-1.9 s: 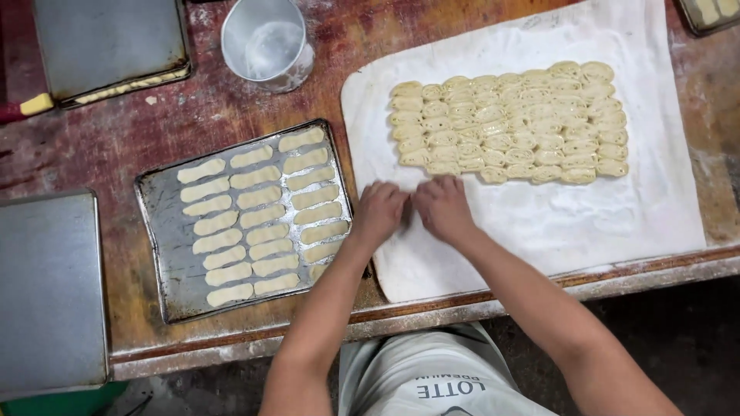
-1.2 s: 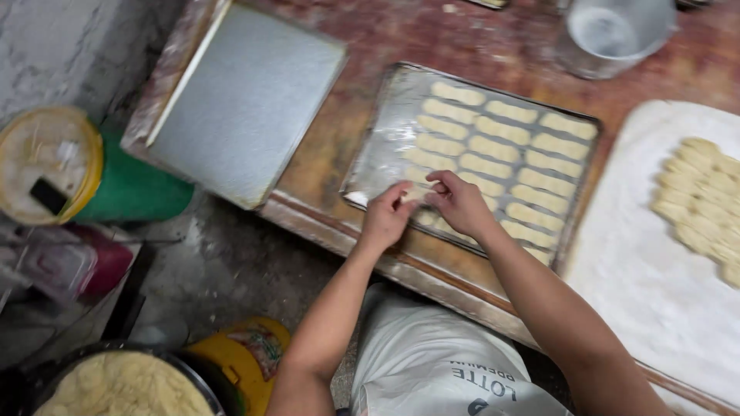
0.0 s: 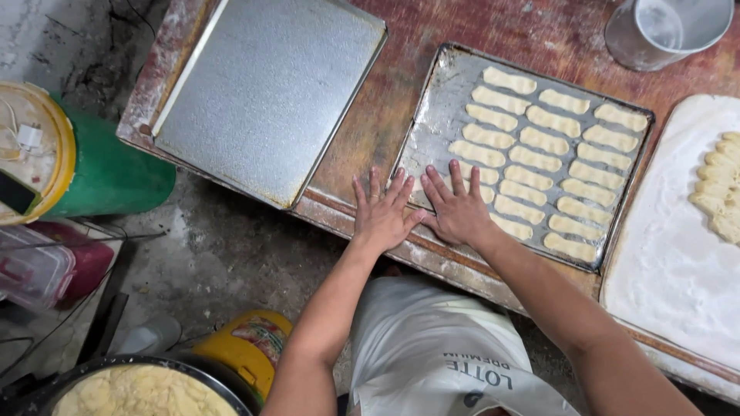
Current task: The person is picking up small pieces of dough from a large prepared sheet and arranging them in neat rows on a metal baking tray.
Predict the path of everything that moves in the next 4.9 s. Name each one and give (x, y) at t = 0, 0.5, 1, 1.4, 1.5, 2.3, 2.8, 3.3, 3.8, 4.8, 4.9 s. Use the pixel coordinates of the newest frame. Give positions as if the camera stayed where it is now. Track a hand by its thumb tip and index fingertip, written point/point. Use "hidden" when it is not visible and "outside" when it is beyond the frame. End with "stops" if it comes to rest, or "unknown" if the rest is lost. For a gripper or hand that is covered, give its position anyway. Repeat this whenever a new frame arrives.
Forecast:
pale dough strip: (419, 215) (458, 190) stops
pale dough strip: hidden hidden (703, 221) (679, 246) (666, 233) (422, 175) (427, 186) (427, 169) stops
pale dough strip: hidden hidden hidden hidden hidden hidden hidden hidden (722, 261) (422, 151) (423, 153)
left hand: (427, 211)/(410, 181) (559, 211)/(557, 192) (703, 225)/(698, 224) (683, 246)/(678, 240) (668, 235)/(669, 228) (426, 180)/(421, 150) (440, 190)/(420, 159) (687, 243)/(692, 228) (733, 275)/(723, 270) (420, 148)/(420, 141) (417, 150)/(416, 143)
right hand: (416, 215)/(424, 179) (564, 218)/(570, 201) (709, 235)/(713, 235) (689, 253)/(692, 246) (675, 248)/(683, 233) (421, 181)/(421, 151) (430, 193)/(432, 159) (682, 249)/(692, 239) (725, 280)/(728, 278) (428, 145)/(428, 140) (434, 145)/(432, 139)

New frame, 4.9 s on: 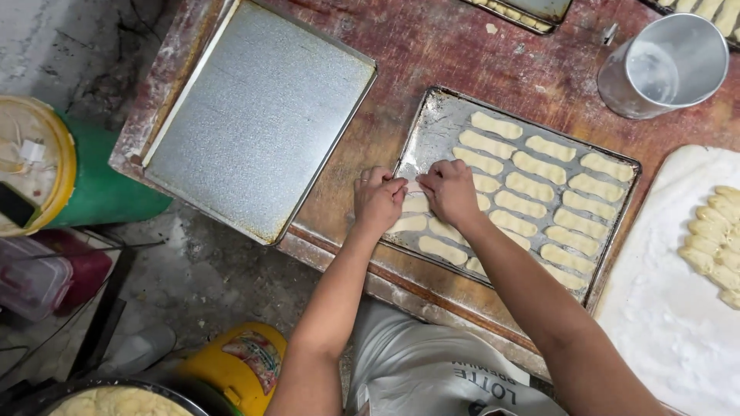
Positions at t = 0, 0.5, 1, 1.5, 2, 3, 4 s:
pale dough strip: hidden hidden hidden outside (703, 300) (627, 270) (676, 329)
left hand: (404, 191)/(404, 184) (419, 216)/(404, 185) (576, 253)/(578, 246) outside (700, 297)/(703, 295) (611, 264)/(617, 254) (672, 331)/(670, 329)
right hand: (422, 186)/(421, 180) (410, 216)/(419, 181) (590, 266)/(596, 248) outside (727, 311)/(729, 300) (655, 294)/(656, 278) (690, 347)/(691, 336)

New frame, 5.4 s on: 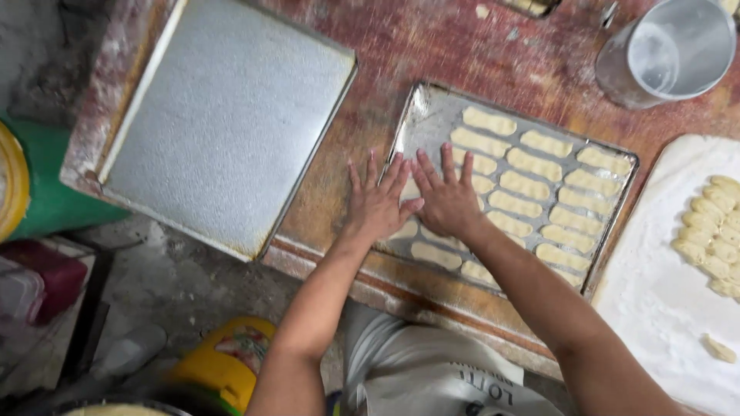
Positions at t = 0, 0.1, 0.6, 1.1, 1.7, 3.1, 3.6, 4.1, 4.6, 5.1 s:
pale dough strip: (410, 187) (410, 186) (411, 162) stops
pale dough strip: (719, 349) (719, 349) (719, 349) (724, 344) (647, 264) (434, 181) (414, 143) stops
pale dough strip: hidden hidden hidden outside outside outside outside outside (636, 227) (421, 134)
left hand: (422, 203)/(405, 165) (422, 201)/(403, 164) (547, 242)/(553, 217) (701, 348)/(710, 342) (635, 264)/(638, 248) (443, 188)/(427, 150) (714, 322)/(718, 316) outside (625, 228)/(629, 212) (413, 125)/(415, 120)
right hand: (412, 204)/(413, 164) (411, 199)/(416, 161) (542, 246)/(555, 219) (708, 350)/(709, 340) (659, 273)/(661, 257) (436, 196)/(448, 157) (732, 329)/(739, 324) outside (640, 236)/(645, 218) (424, 126)/(424, 121)

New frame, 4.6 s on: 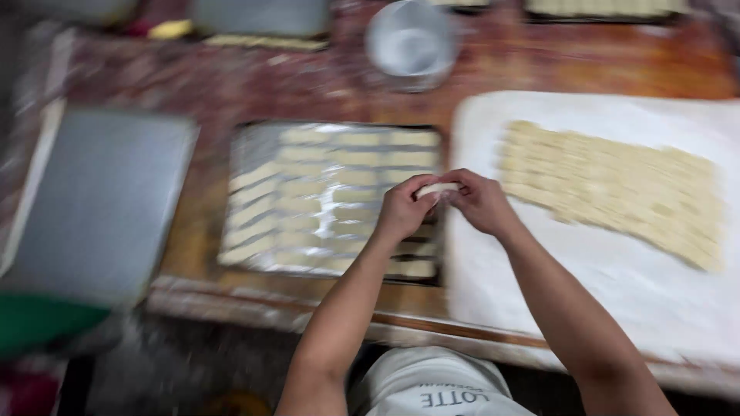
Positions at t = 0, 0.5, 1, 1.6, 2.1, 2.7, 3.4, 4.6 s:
pale dough strip: (438, 188) (262, 166) (252, 170) (249, 154) stops
pale dough strip: hidden hidden hidden hidden (557, 219) (451, 196) (258, 137) (251, 133)
left hand: (436, 192)/(436, 178) (251, 161)/(254, 157) (252, 178)/(243, 155) (403, 204)/(405, 193) (545, 227)/(542, 225) (443, 201)/(442, 188) (258, 142)/(257, 137) (217, 242)/(226, 243)
right hand: (444, 194)/(442, 178) (264, 160)/(264, 156) (261, 185)/(260, 152) (434, 222)/(434, 221) (559, 229)/(560, 231) (457, 204)/(455, 189) (264, 134)/(266, 131) (373, 234)/(393, 209)

